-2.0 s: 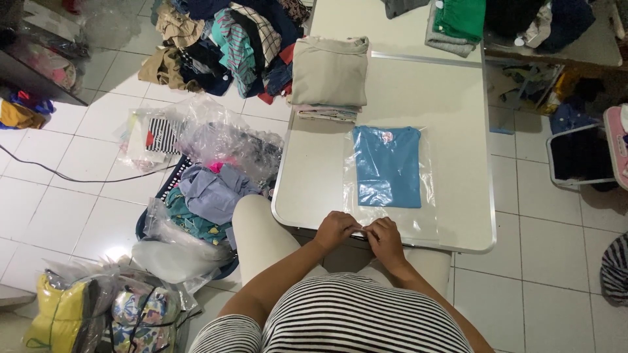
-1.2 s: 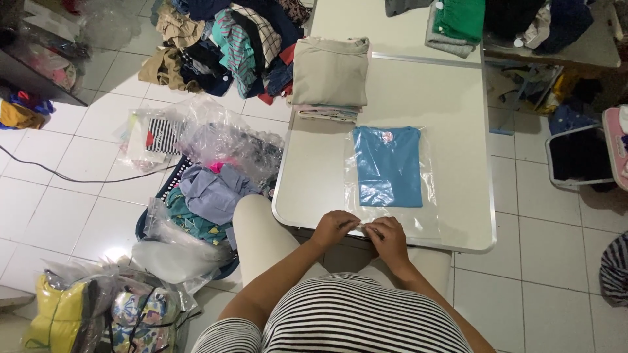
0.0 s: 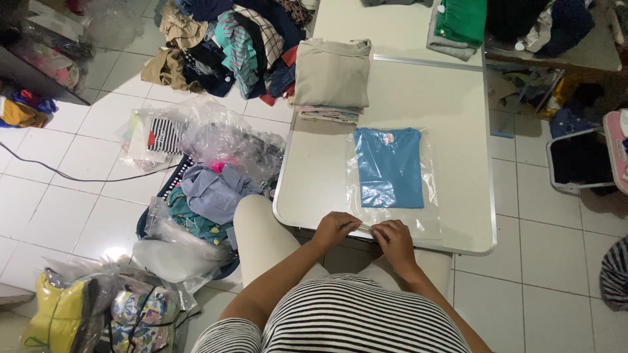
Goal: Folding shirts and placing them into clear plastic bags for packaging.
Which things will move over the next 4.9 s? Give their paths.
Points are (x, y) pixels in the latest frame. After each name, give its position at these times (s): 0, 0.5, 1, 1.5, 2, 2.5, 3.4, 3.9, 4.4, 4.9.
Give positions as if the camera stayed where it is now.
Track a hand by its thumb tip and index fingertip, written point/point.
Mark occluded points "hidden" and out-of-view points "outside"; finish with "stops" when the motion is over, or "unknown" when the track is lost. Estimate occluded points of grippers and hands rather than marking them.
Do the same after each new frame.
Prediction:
right hand: (375, 231)/(372, 228) (374, 230)/(372, 229) (379, 231)/(377, 231) (372, 235)/(368, 233) (373, 236)/(370, 234) (382, 235)/(380, 234) (388, 237)/(387, 235) (392, 236)/(389, 235) (373, 237)/(370, 237) (379, 235)/(376, 234)

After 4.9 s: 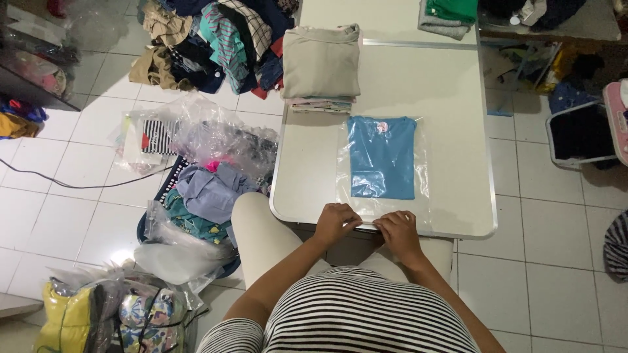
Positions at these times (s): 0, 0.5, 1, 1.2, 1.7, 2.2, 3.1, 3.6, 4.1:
right hand: (378, 224)/(375, 223) (384, 224)/(383, 224) (392, 225)/(390, 224) (405, 227)/(400, 224) (398, 226)/(396, 223) (395, 227)/(394, 224) (385, 217)/(386, 216) (424, 223)/(423, 222) (421, 226)/(420, 223)

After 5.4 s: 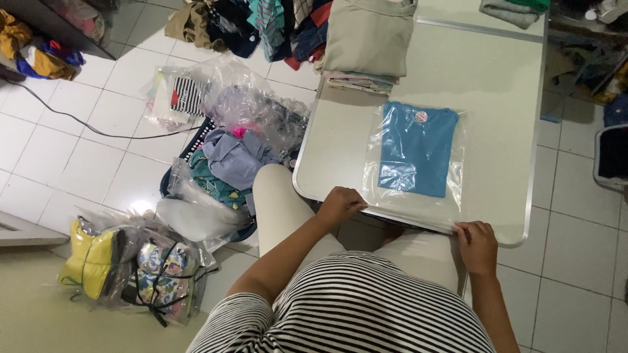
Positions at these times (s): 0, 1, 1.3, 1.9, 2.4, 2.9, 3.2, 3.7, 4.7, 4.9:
blue shirt in clear bag: (415, 160) (399, 173) (349, 178) (180, 148) (144, 75) (157, 45) stops
bunch of clear plastic bags: (242, 96) (242, 96) (242, 96) (242, 96) (242, 96) (242, 96) (232, 113) (272, 79) (361, 112) (382, 112)
crumpled clear plastic wrapping: (283, 126) (283, 126) (283, 126) (283, 126) (283, 126) (283, 126) (283, 126) (290, 132) (295, 110) (299, 104)
left hand: (365, 206)/(363, 205) (387, 176)/(383, 179) (352, 175)/(361, 179) (189, 152)/(195, 158) (194, 87)/(186, 89) (268, 86)/(229, 79) (269, 113)/(244, 108) (305, 112)/(294, 108) (332, 133)/(330, 107) (297, 99)/(305, 108)
right hand: (459, 228)/(458, 228) (426, 193)/(442, 178) (399, 178)/(400, 150) (356, 174)/(356, 163) (376, 181)/(377, 176) (287, 158)/(276, 144) (264, 134)/(261, 123) (295, 113)/(306, 105) (406, 144)/(405, 146) (424, 150)/(421, 149)

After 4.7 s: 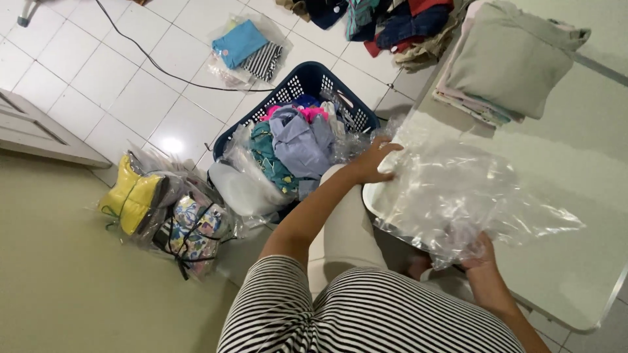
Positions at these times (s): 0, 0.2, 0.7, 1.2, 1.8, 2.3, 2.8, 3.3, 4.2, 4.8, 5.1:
bunch of clear plastic bags: (466, 194) (492, 202) (510, 218) (525, 235) outside outside stops
crumpled clear plastic wrapping: (365, 145) (371, 137) (340, 85) (328, 123) (323, 149) (371, 143) stops
single clear plastic bag: hidden hidden hidden hidden hidden hidden hidden hidden (559, 263) (484, 236) (455, 198)
left hand: (397, 177)/(403, 147) (364, 124)/(370, 136) (324, 81)/(323, 77) (339, 156)/(334, 149) (326, 170)/(323, 160) (324, 193)/(324, 182) (456, 150)/(460, 143) (445, 216)/(445, 209) (457, 217)/(427, 202) (402, 214)/(398, 202) (424, 237)/(419, 224)
right hand: (488, 223)/(483, 223) (506, 235)/(499, 230) (526, 259)/(511, 245) (507, 303)/(517, 272) outside/(609, 192) (561, 196)/(545, 219) (526, 220)/(523, 219) (582, 147)/outside outside (594, 236)/(607, 229) (473, 221)/(506, 216)

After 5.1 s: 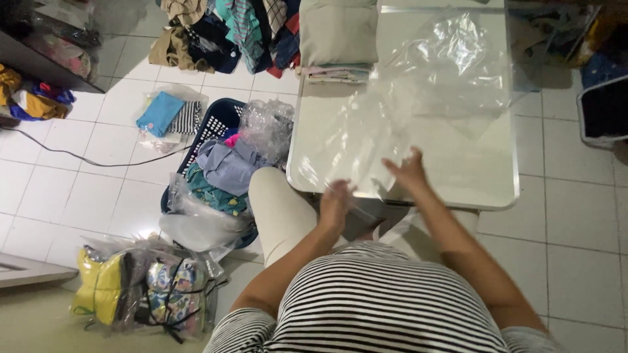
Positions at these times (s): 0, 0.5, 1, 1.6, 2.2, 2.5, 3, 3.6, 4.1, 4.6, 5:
single clear plastic bag: (355, 145) (377, 172) (388, 177) (384, 173) (386, 176) (392, 170) (363, 160) (362, 161) (356, 161) (355, 157) (355, 155)
left hand: (343, 184)/(341, 178) (334, 165)/(315, 161) (354, 182)/(353, 170) (331, 180)/(344, 184) (345, 192)/(353, 189) (338, 190)/(346, 189) (346, 183)/(319, 170) (345, 133)/(338, 112) (345, 144)/(328, 126) (347, 138)/(325, 120) (350, 157)/(340, 136)
right hand: (384, 160)/(413, 148) (401, 182)/(405, 173) (447, 147)/(439, 142) (443, 134)/(442, 135) (424, 133)/(426, 135) (452, 122)/(448, 121) (380, 157)/(389, 136) (381, 159)/(395, 139) (361, 128)/(375, 110) (363, 132)/(374, 109) (366, 174)/(374, 153)

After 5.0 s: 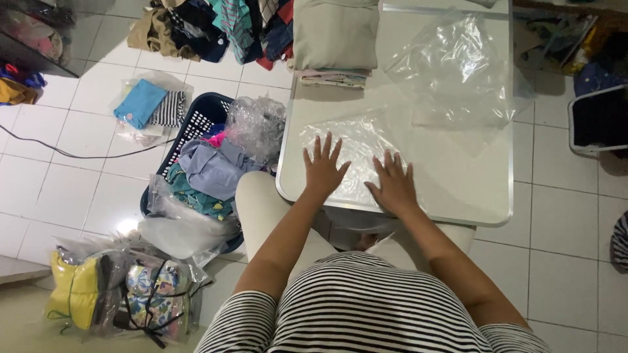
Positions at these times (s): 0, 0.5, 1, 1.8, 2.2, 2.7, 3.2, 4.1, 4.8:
single clear plastic bag: (355, 162) (346, 165) (347, 164) (336, 162) stops
beige shirt: (336, 33) (336, 33) (336, 33) (336, 31) (335, 28) (392, 52) (411, 169) (375, 171) (390, 173)
left hand: (350, 164)/(340, 142) (335, 142)/(316, 126) (345, 87)/(331, 81) (325, 48)/(329, 55) (331, 31)/(334, 32) (386, 69)/(389, 63) (404, 242)/(399, 215) (352, 156)/(334, 139) (353, 164)/(352, 163)
right hand: (367, 183)/(375, 160) (378, 188)/(384, 165) (384, 178)/(390, 158) (390, 183)/(404, 158) (393, 184)/(400, 163) (399, 148)/(388, 133) (422, 150)/(411, 140) (403, 176)/(413, 168) (434, 182)/(428, 167)

